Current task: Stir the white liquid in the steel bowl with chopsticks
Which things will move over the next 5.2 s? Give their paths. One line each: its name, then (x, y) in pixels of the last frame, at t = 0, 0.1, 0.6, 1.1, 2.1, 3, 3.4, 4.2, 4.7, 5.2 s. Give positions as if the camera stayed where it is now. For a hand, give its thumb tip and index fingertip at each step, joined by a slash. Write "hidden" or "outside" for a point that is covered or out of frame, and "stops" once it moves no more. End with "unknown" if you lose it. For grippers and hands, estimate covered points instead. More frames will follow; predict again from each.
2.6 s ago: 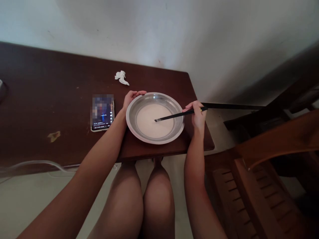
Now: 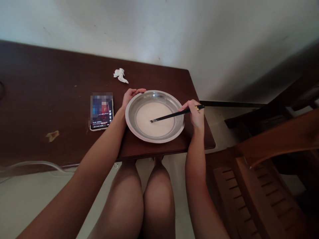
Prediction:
pair of black chopsticks: (177, 114) (175, 111) (181, 110) (178, 114) (183, 110) (176, 113) (176, 112) (176, 110) (183, 109) (180, 112)

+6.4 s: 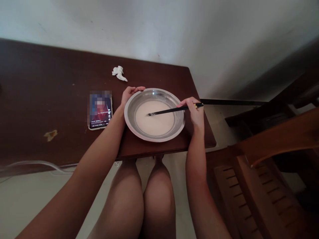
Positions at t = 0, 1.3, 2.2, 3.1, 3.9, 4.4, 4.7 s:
pair of black chopsticks: (176, 110) (182, 109) (176, 110) (182, 107) (183, 109) (177, 111) (182, 110)
right hand: (188, 99)/(182, 105) (196, 96)/(188, 103) (190, 98)/(183, 104) (196, 96)/(188, 103) (197, 96)/(188, 104) (189, 99)/(183, 105) (194, 97)/(187, 104)

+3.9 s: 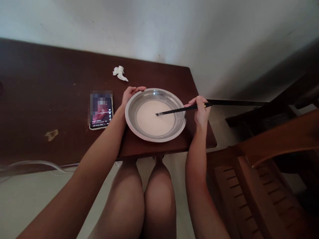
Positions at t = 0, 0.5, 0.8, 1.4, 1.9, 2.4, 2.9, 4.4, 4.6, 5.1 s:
pair of black chopsticks: (184, 109) (177, 111) (183, 110) (182, 107) (183, 110) (176, 110) (180, 107) (178, 108) (181, 111) (177, 109)
right hand: (198, 96)/(189, 104) (190, 99)/(184, 105) (195, 97)/(188, 104) (197, 97)/(188, 103) (196, 97)/(188, 104) (188, 99)/(182, 106) (193, 97)/(186, 103) (191, 98)/(184, 105) (194, 97)/(186, 105) (190, 99)/(183, 106)

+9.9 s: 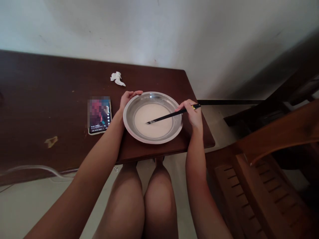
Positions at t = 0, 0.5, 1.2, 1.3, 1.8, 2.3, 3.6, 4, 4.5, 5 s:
pair of black chopsticks: (174, 114) (176, 110) (178, 113) (175, 113) (177, 109) (180, 110) (179, 113) (178, 113) (174, 114) (173, 112)
right hand: (185, 101)/(180, 108) (188, 98)/(182, 105) (190, 99)/(184, 106) (186, 100)/(181, 107) (190, 98)/(184, 106) (193, 97)/(186, 105) (191, 98)/(184, 106) (190, 99)/(184, 107) (186, 101)/(181, 107) (185, 101)/(179, 107)

